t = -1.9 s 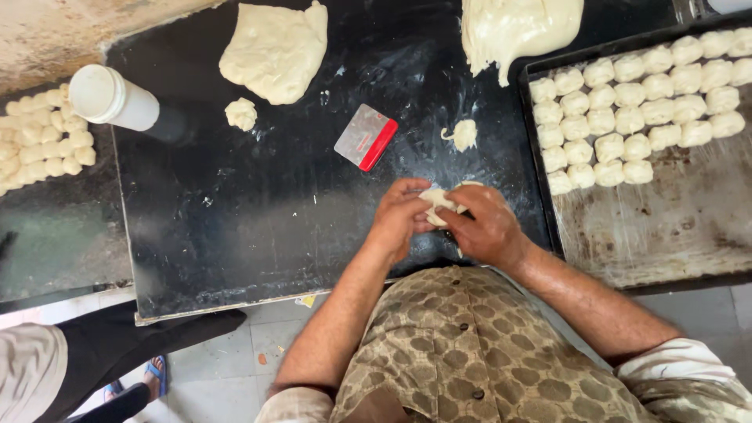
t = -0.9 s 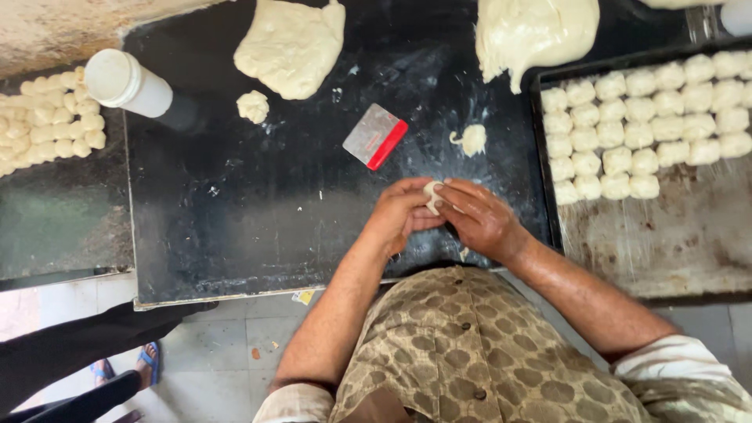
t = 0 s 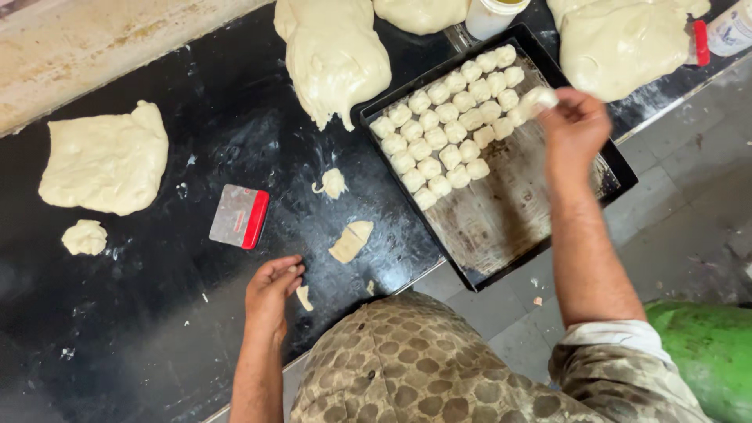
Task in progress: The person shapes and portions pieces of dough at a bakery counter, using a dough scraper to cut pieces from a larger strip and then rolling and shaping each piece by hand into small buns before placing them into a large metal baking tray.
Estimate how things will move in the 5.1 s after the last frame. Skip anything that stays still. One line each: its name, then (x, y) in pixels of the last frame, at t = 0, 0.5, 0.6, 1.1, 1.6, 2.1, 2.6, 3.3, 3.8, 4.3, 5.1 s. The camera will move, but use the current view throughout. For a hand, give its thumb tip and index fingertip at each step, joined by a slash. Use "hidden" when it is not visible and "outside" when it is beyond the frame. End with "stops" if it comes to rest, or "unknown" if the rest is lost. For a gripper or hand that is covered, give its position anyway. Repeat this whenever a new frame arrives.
small dough bun: (537, 101) (501, 87) stops
squarish dough piece: (345, 248) (345, 248) (327, 248) (290, 269) (215, 310) (216, 322) (239, 294) (244, 293) (255, 288) (243, 292) (266, 282)
left hand: (294, 269)/(295, 259) (303, 267)/(304, 259) (315, 263)/(307, 256) (298, 266)/(291, 257) (243, 304)/(227, 286) (234, 323)/(227, 306) (256, 284)/(249, 270) (269, 287)/(264, 263) (271, 289)/(262, 276) (269, 298)/(255, 270) (275, 279)/(280, 260)
right hand: (538, 106)/(556, 94) (525, 67)/(528, 80) (539, 73)/(539, 73) (331, 201)/(330, 197) (306, 164)/(302, 157) (296, 123)/(291, 115) (271, 287)/(260, 278) (266, 278)/(256, 261) (266, 280)/(272, 272) (288, 256)/(295, 247) (287, 293)/(282, 280)

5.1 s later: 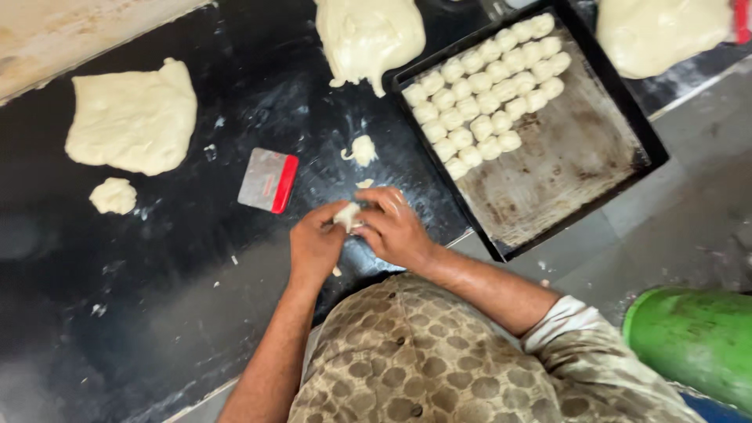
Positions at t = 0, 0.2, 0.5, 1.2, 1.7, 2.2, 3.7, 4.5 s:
squarish dough piece: (347, 215) (379, 217) (517, 106) (452, 113) (493, 78) (504, 64) hidden outside
triangular dough piece: (382, 188) (382, 188) (382, 188) (382, 188) (382, 188) (382, 188) (382, 188) (259, 232)
left hand: (339, 222)/(344, 205) (358, 223)/(361, 216) (324, 230)/(324, 220) (321, 234)/(321, 225) (302, 243)/(302, 235) (305, 238)/(307, 232) (319, 220)/(317, 213) (272, 232)/(266, 225)
right hand: (359, 231)/(359, 217) (375, 231)/(376, 206) (514, 118)/(525, 95) (455, 97)/(461, 61) (488, 65)/(505, 35) (515, 44)/(520, 21) (441, 107)/(431, 103) (358, 127)/(354, 115)

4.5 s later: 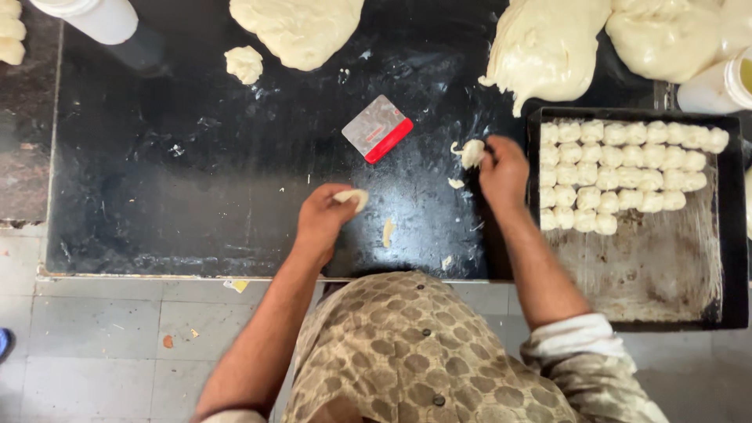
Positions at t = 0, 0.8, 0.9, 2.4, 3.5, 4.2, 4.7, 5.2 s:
triangular dough piece: (351, 199) (362, 211) (366, 205) (423, 213) (499, 195) (482, 192) (461, 199) (451, 185)
soft sticky dough lump: hidden (465, 131) (468, 146) (485, 232) (538, 236) (488, 203) hidden hidden
left hand: (354, 201)/(351, 190) (361, 215)/(360, 201) (365, 213)/(365, 196) (423, 216)/(425, 200) (504, 196)/(503, 186) (482, 187)/(485, 177) (476, 207)/(474, 192) (452, 188)/(454, 176)
right hand: (486, 153)/(490, 140) (470, 121)/(463, 116) (476, 142)/(467, 138) (474, 234)/(478, 203) (549, 239)/(550, 230) (489, 227)/(502, 200) (479, 202)/(470, 195) (513, 196)/(519, 192)

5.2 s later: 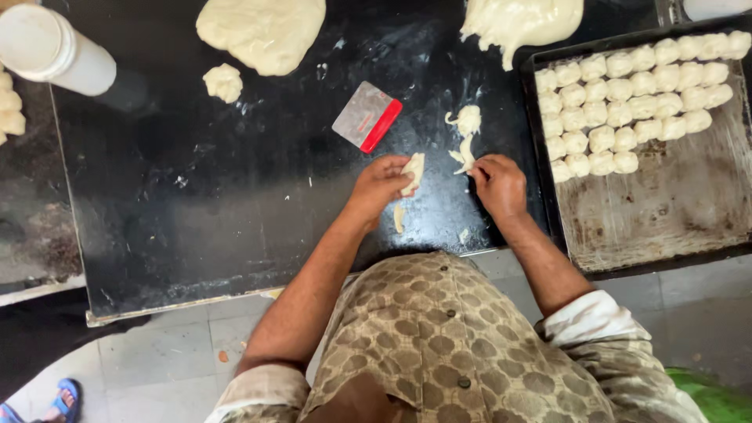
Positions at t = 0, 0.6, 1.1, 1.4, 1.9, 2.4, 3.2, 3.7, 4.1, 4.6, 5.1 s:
triangular dough piece: (412, 174) (419, 178) (443, 188) (454, 187) (470, 191) outside (727, 69) (727, 69) hidden hidden hidden
dough lump with a curled tail: (468, 120) (468, 120) (468, 120) (468, 120) (468, 120) (468, 120) (468, 120) (430, 172) (383, 186) (398, 178) (413, 186)
left hand: (410, 177)/(411, 164) (426, 191)/(418, 170) (454, 199)/(452, 177) (460, 183)/(464, 171) (445, 190)/(450, 179) (429, 189)/(431, 182) (412, 176)/(412, 170) (423, 182)/(414, 164) (386, 184)/(378, 173) (398, 181)/(398, 168) (405, 187)/(407, 173)
right hand: (474, 171)/(479, 166) (465, 196)/(464, 173) (461, 178)/(460, 165) (464, 207)/(468, 192) (481, 202)/(493, 177) outside (528, 99)/(528, 88) (436, 164)/(426, 156) (449, 167)/(445, 151) (409, 229)/(398, 214) (422, 187)/(420, 167)

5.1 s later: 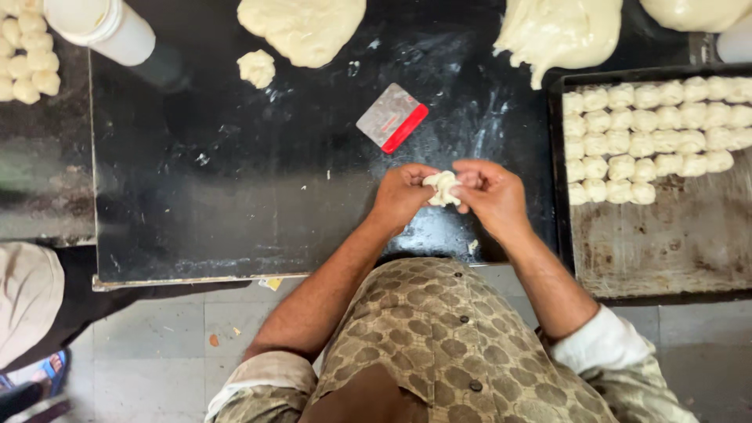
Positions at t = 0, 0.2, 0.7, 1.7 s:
dough lump with a curled tail: (442, 188) (448, 177) (465, 169) (446, 165)
left hand: (437, 188)/(440, 174) (447, 181)/(449, 169) (462, 170)/(471, 156) (447, 162)/(450, 153)
right hand: (456, 189)/(455, 170) (458, 177)/(455, 166) (483, 167)/(494, 150) (458, 192)/(463, 166)

